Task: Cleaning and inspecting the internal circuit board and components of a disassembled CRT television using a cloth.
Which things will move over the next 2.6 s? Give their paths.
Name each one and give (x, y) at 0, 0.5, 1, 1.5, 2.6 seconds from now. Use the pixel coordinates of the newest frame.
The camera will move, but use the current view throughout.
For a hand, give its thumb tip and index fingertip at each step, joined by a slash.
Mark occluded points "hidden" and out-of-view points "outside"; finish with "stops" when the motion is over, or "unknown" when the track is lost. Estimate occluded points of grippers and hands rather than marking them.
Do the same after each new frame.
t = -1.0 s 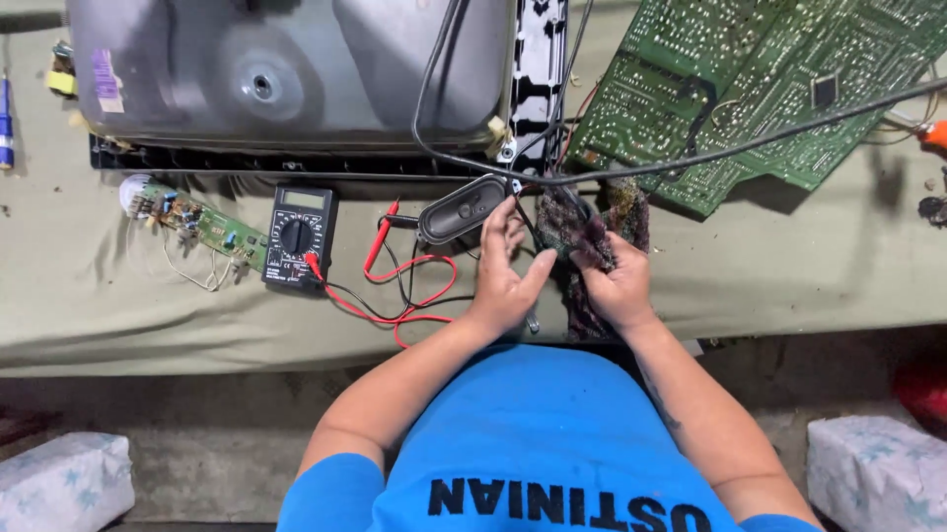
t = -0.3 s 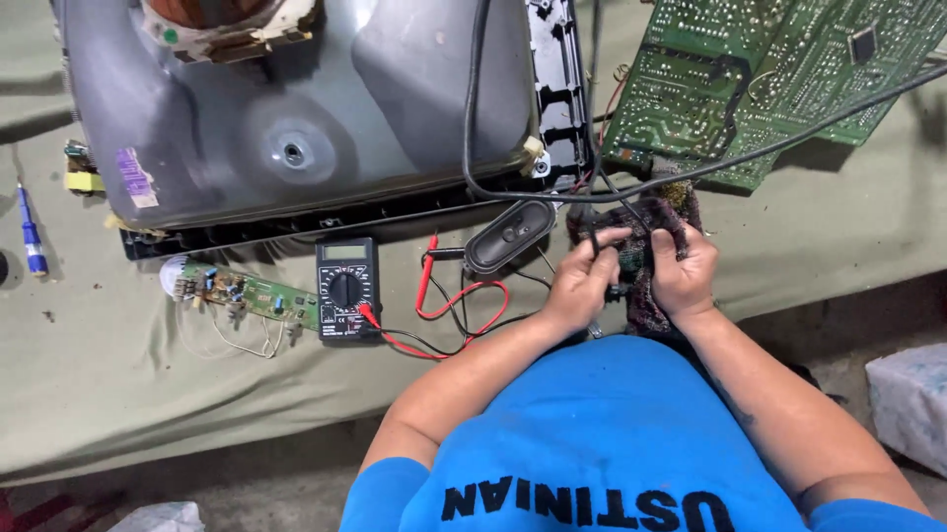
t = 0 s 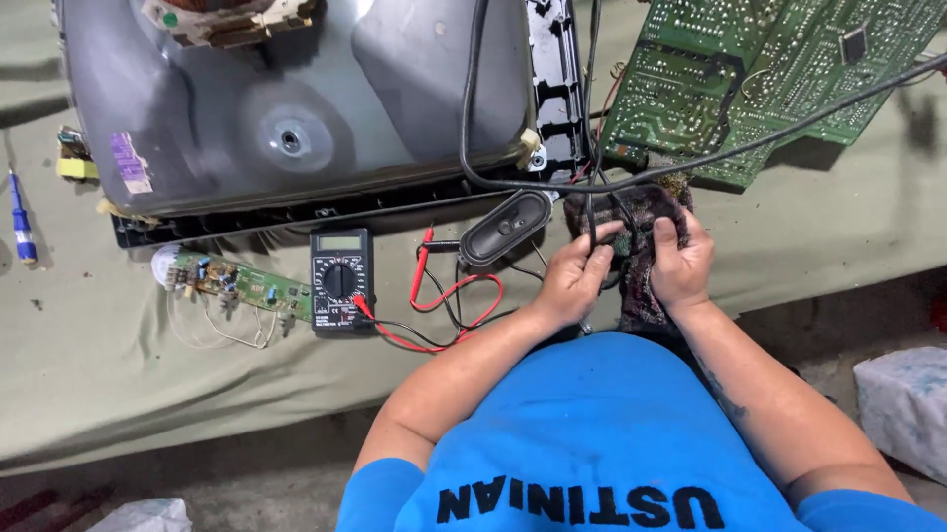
dark multicolored cloth: (639, 244) (731, 219) (641, 216) (633, 194) (625, 229)
left hand: (603, 250)/(620, 224) (580, 240)/(586, 207) (584, 255)/(589, 261) (584, 240)/(579, 259) (595, 241)/(597, 245)
right hand: (658, 209)/(650, 228) (812, 178)/(772, 168) (583, 197)/(579, 155) (593, 221)/(575, 206) (589, 162)/(577, 147)

